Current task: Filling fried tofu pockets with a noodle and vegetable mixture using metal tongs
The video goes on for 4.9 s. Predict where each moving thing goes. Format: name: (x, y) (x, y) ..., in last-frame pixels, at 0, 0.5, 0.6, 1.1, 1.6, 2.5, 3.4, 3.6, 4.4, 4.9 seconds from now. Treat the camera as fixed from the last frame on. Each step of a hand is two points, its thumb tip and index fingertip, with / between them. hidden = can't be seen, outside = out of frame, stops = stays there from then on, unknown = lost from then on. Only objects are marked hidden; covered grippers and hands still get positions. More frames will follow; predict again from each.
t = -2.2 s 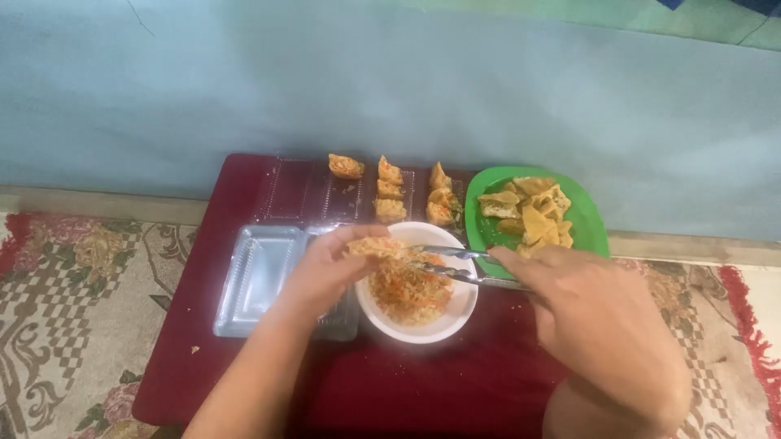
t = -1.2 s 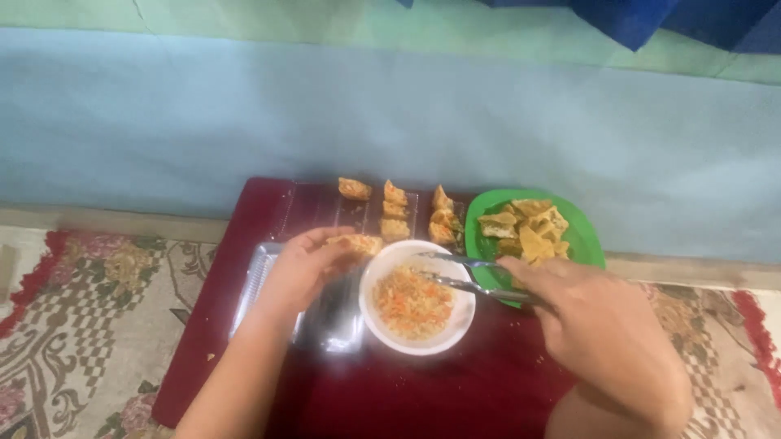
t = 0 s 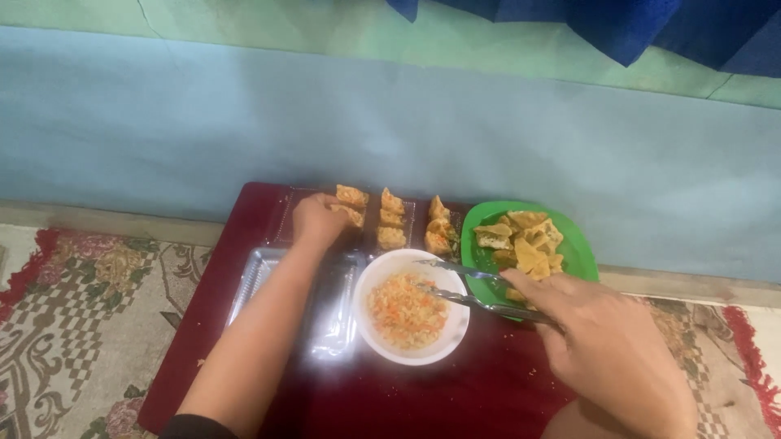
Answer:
metal tongs: (488, 291) (484, 294) (482, 293) (485, 296) (479, 302) (582, 263) (487, 304) (461, 306) (423, 292) (420, 308)
fried tofu pocket: hidden hidden hidden hidden hidden hidden (378, 236) (362, 235) (364, 246) (366, 245)
left hand: (339, 218)/(337, 210) (343, 220)/(338, 203) (342, 219)/(337, 202) (330, 208)/(331, 200) (318, 270)/(323, 249) (468, 225)/(471, 225) (363, 251)/(350, 245) (361, 263)/(352, 215) (373, 254)/(370, 225) (374, 256)/(372, 227)
right hand: (556, 326)/(515, 273) (551, 323)/(512, 276) (548, 327)/(508, 278) (553, 329)/(512, 280) (543, 333)/(499, 283) (644, 319)/(624, 240) (556, 332)/(513, 281) (517, 327)/(475, 279) (469, 294)/(442, 291) (438, 316)/(423, 299)

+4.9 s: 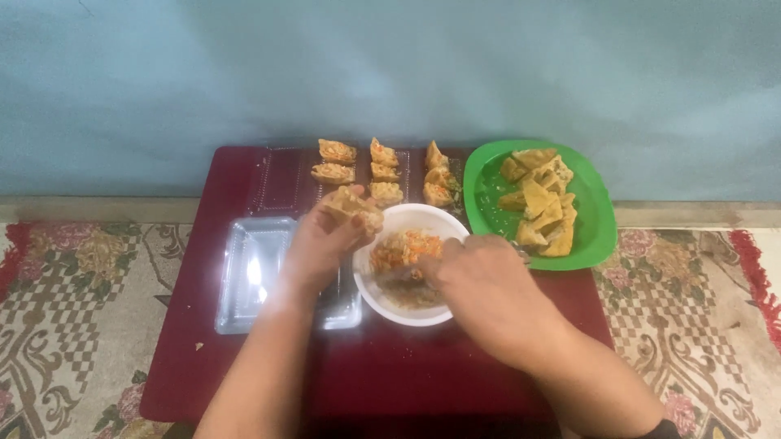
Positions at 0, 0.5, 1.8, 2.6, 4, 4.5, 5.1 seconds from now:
metal tongs: (420, 273) (414, 253) (450, 254) (487, 248) (445, 270) (438, 274) (422, 252)
left hand: (362, 221)/(357, 190) (364, 226)/(359, 190) (368, 231)/(358, 193) (365, 237)/(356, 188) stops
right hand: (441, 280)/(422, 263) (458, 263)/(445, 235) (499, 257)/(458, 236) (548, 264)/(505, 225) (497, 291)/(458, 251) (480, 307)/(457, 266) (469, 263)/(449, 252)

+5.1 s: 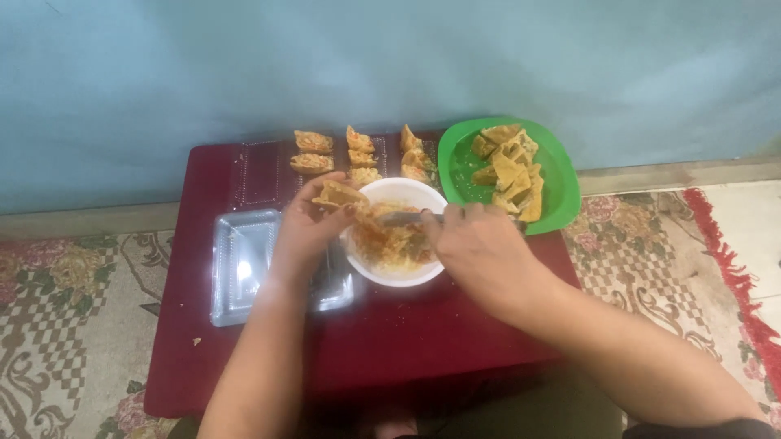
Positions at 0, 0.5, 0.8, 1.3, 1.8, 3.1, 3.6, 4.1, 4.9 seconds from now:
metal tongs: (412, 221) (424, 226) (446, 228) (455, 255) (442, 235) (433, 235) (459, 208) (446, 194) (433, 226)
fried tofu pocket: (342, 199) (341, 197) (340, 196) (343, 199) (335, 197) (359, 186) (365, 199) (362, 201) (360, 194)
left hand: (357, 215)/(343, 175) (356, 213)/(345, 175) (357, 212)/(343, 176) (352, 218)/(342, 179) (347, 225)/(329, 172) (362, 214)/(356, 170) (353, 227)/(361, 184) (362, 228)/(366, 187) (362, 221)/(356, 178)
right hand: (456, 226)/(437, 218) (468, 241)/(447, 221) (485, 244)/(461, 221) (485, 275)/(469, 237) (490, 229)/(445, 229) (482, 243)/(446, 220) (532, 207)/(487, 191) (515, 192)/(473, 176) (484, 232)/(453, 218)

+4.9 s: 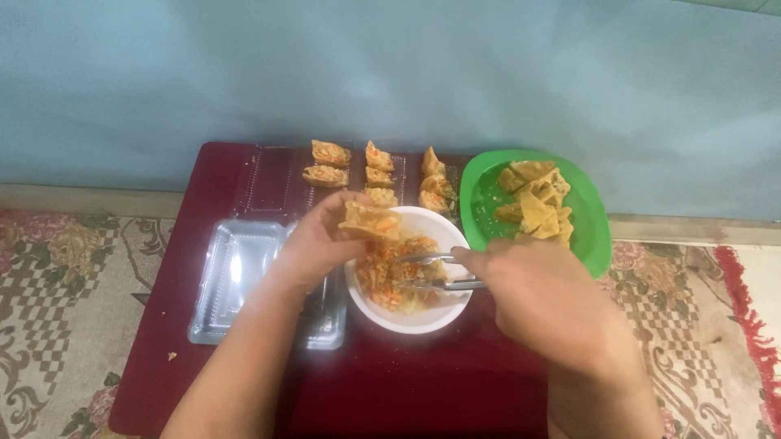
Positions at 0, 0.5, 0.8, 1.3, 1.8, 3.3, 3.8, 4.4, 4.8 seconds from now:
metal tongs: (448, 271) (459, 274) (442, 258) (445, 287) (481, 258) (453, 286) (452, 268) (475, 235) (469, 240)
fried tofu pocket: (371, 222) (370, 221) (367, 222) (369, 220) (373, 224) (380, 225) (377, 226) (382, 227) (385, 230)
left hand: (370, 252)/(369, 203) (365, 253)/(367, 203) (359, 252)/(364, 203) (364, 252)/(365, 201) (359, 253)/(369, 208) (362, 255)/(371, 208) (370, 260)/(370, 209) (377, 254)/(377, 216) (378, 255)/(379, 217)
right hand: (504, 288)/(470, 265) (512, 284)/(479, 253) (481, 271)/(456, 241) (472, 285)/(470, 276) (576, 269)/(521, 245) (480, 286)/(478, 274) (498, 270)/(476, 275) (559, 244)/(516, 224) (551, 250)/(506, 231)

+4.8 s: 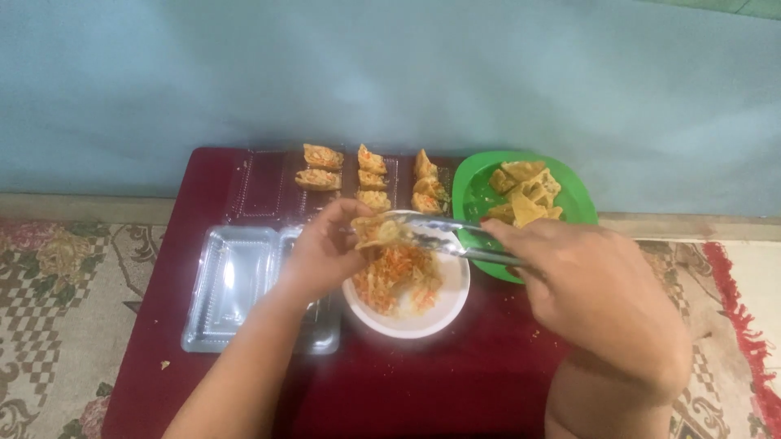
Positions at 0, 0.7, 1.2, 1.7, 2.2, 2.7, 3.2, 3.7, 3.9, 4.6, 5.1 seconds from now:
metal tongs: (461, 240) (469, 240) (474, 236) (462, 246) (466, 252) (463, 254) (461, 253) (461, 244) (451, 250) (465, 255) (448, 256)
right hand: (542, 249)/(498, 231) (553, 268)/(503, 222) (543, 265)/(507, 219) (538, 266)/(489, 224) (540, 265)/(498, 238) (546, 276)/(500, 243) (544, 271)/(499, 240) (546, 259)/(498, 231) (532, 274)/(482, 237) (554, 280)/(508, 244) (535, 279)/(487, 244)

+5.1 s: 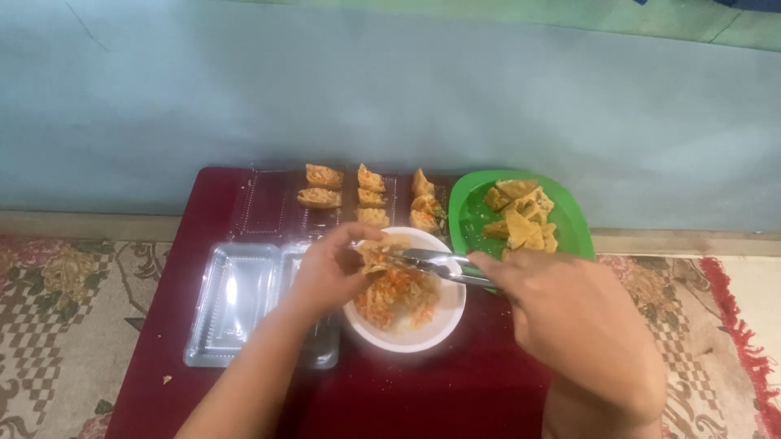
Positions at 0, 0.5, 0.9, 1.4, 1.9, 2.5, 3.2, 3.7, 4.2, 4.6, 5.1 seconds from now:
metal tongs: (447, 267) (445, 272) (446, 271) (446, 270) (441, 273) (448, 273) (444, 275) (448, 274) (443, 271) (451, 271) (473, 273)
right hand: (529, 289)/(483, 256) (523, 292)/(474, 255) (525, 296)/(485, 263) (529, 298)/(481, 256) (517, 292)/(471, 256) (533, 289)/(486, 263) (527, 295)/(479, 260) (542, 293)/(489, 259) (526, 291)/(480, 261) (529, 298)/(486, 261) (561, 300)/(517, 264)

